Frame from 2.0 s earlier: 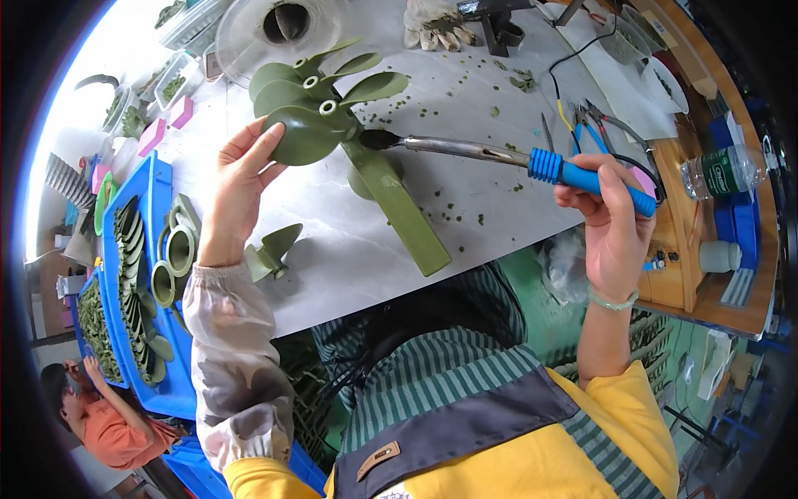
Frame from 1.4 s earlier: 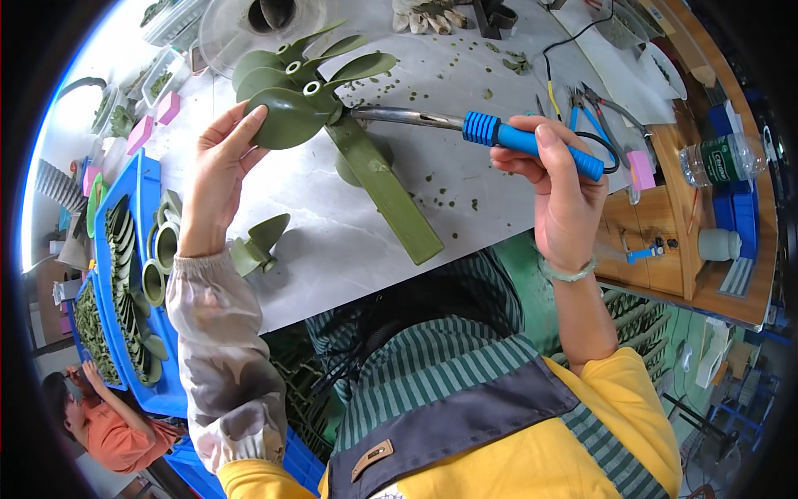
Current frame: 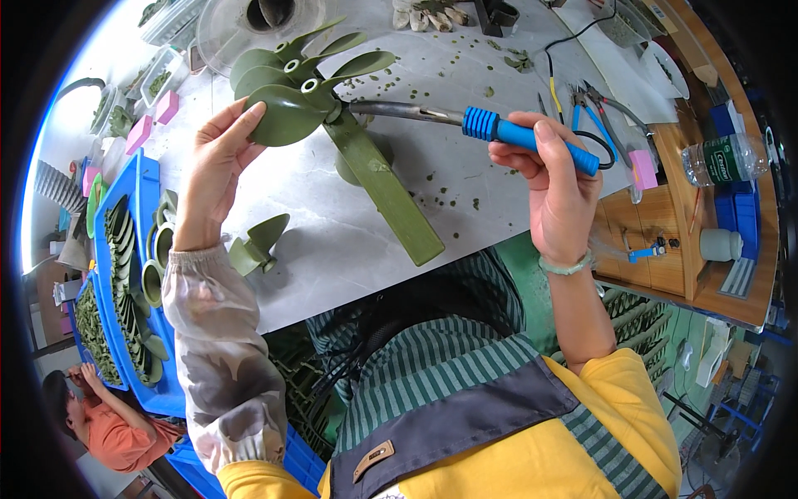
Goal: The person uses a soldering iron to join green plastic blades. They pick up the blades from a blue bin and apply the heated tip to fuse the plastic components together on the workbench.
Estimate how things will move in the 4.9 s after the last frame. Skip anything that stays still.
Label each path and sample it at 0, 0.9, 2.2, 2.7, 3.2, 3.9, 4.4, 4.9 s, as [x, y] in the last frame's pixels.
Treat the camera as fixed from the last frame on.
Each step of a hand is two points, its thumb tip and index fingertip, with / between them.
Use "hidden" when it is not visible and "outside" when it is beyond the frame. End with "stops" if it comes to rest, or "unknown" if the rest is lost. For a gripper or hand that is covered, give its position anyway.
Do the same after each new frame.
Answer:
blue-handled soldering iron: [466, 121] [464, 122] [465, 118] [464, 126] [467, 123] [500, 114] [502, 107] [489, 71]
left hand: [255, 108]/[266, 98] [253, 109]/[264, 99] [257, 106]/[269, 98] [257, 106]/[267, 99] [257, 105]/[268, 99] [257, 104]/[269, 99] [244, 102]/[254, 93] [239, 283]/[234, 242]
right hand: [548, 128]/[516, 119] [546, 128]/[513, 120] [548, 126]/[517, 117] [546, 131]/[514, 122] [550, 128]/[516, 120] [600, 125]/[568, 114] [605, 96]/[568, 93] [597, 41]/[556, 40]

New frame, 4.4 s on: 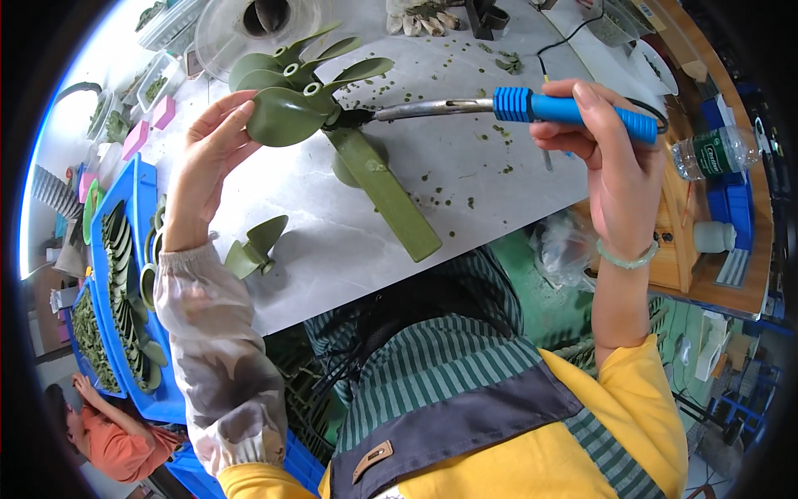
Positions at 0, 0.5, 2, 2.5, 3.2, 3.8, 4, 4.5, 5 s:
blue-handled soldering iron: [496, 105] [484, 70] [524, 141] [535, 167] [526, 173] [505, 168] [502, 165] stops
green plastic propeller blade: [256, 249] [256, 249] [240, 238] [317, 152] [323, 121] stops
left hand: [246, 102]/[255, 94] [239, 285]/[233, 243] [215, 267]/[215, 240] [271, 179]/[272, 148] [273, 144]/[277, 126] stops
right hand: [594, 92]/[559, 90] [584, 40]/[547, 41] [636, 143]/[604, 134] [644, 172]/[611, 164] [624, 180]/[595, 172] [580, 176]/[551, 166] [579, 173]/[547, 164] stops

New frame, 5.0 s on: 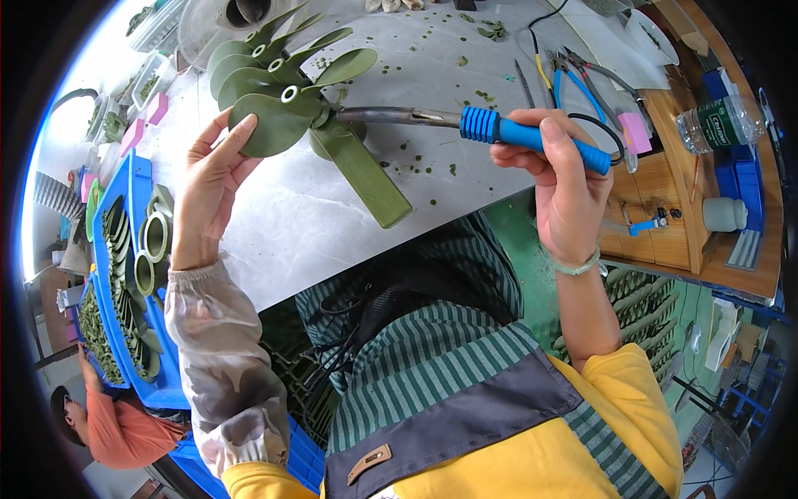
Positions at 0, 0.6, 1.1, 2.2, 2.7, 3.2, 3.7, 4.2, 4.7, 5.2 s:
blue-handled soldering iron: [465, 122] [466, 114] [466, 116] [465, 111] [468, 119] [465, 112] [494, 108] [512, 127] [530, 122] [521, 141]
right hand: [553, 125]/[517, 120] [555, 120]/[520, 115] [556, 119]/[520, 114] [552, 114]/[519, 109] [556, 118]/[522, 113] [554, 113]/[520, 107] [602, 116]/[570, 105] [632, 139]/[608, 132] [655, 142]/[629, 123] [656, 148]/[625, 140]

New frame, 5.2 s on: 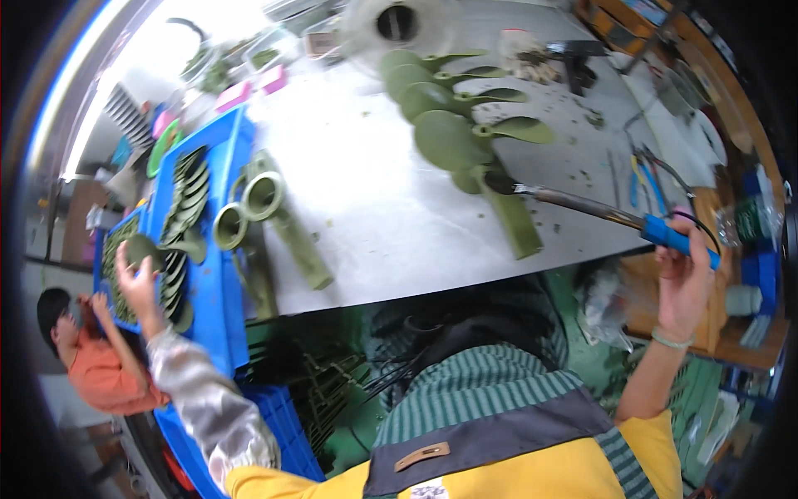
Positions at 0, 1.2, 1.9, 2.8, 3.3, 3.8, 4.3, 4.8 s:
green plastic propeller blade: [167, 249] [481, 165] [477, 160] stops
left hand: [144, 257]/[129, 241] [432, 177]/[436, 163] [431, 171]/[434, 159] stops
right hand: [697, 232]/[678, 225] [683, 247]/[662, 242] [664, 235]/[644, 228] [663, 231]/[644, 222] [662, 236]/[640, 230] [665, 231]/[645, 222] [662, 237]/[641, 230] [663, 231]/[643, 222]

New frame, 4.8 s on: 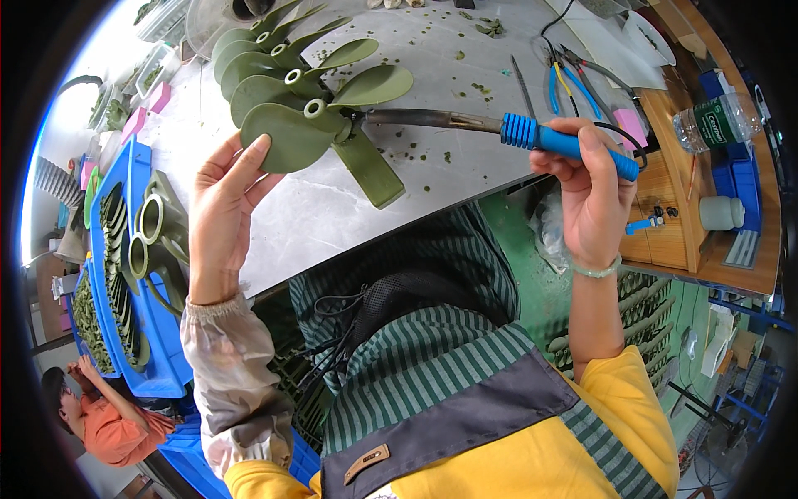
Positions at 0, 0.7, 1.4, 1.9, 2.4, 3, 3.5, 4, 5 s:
blue-handled soldering iron: [493, 126] [491, 137] [491, 128] [487, 140] [497, 129] [523, 130] [531, 130] [550, 134] [557, 172]
left hand: [261, 142]/[269, 125] [261, 140]/[270, 125] [260, 140]/[269, 124] [259, 141]/[267, 125] [262, 141]/[270, 126] [262, 140]/[272, 125] [253, 145]/[242, 128] [199, 255]/[197, 244] [117, 289]/[115, 289]
right hand: [592, 134]/[558, 127] [589, 139]/[553, 136] [589, 136]/[556, 128] [585, 141]/[551, 137] [597, 137]/[564, 128] [638, 146]/[609, 137] [645, 135]/[615, 124] [677, 149]/[643, 129] [686, 191]/[653, 183]

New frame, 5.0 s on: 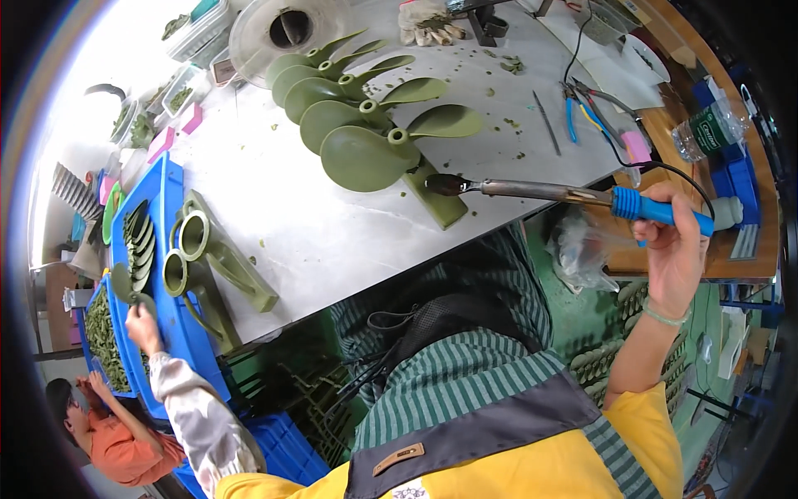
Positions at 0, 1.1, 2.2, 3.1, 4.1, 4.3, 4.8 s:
blue-handled soldering iron: [576, 195] [563, 159] [570, 200] [554, 199] [549, 205] stops
green plastic propeller blade: [132, 294] [288, 229] [380, 200] [395, 175] [392, 169] stops
left hand: [140, 306]/[137, 306] [263, 277]/[249, 244] [332, 234]/[327, 208] [348, 194]/[339, 170] [345, 186]/[339, 167] stops
right hand: [680, 198]/[653, 195] [654, 150]/[626, 144] [661, 204]/[635, 199] [627, 204]/[604, 201] [623, 204]/[598, 202] stops

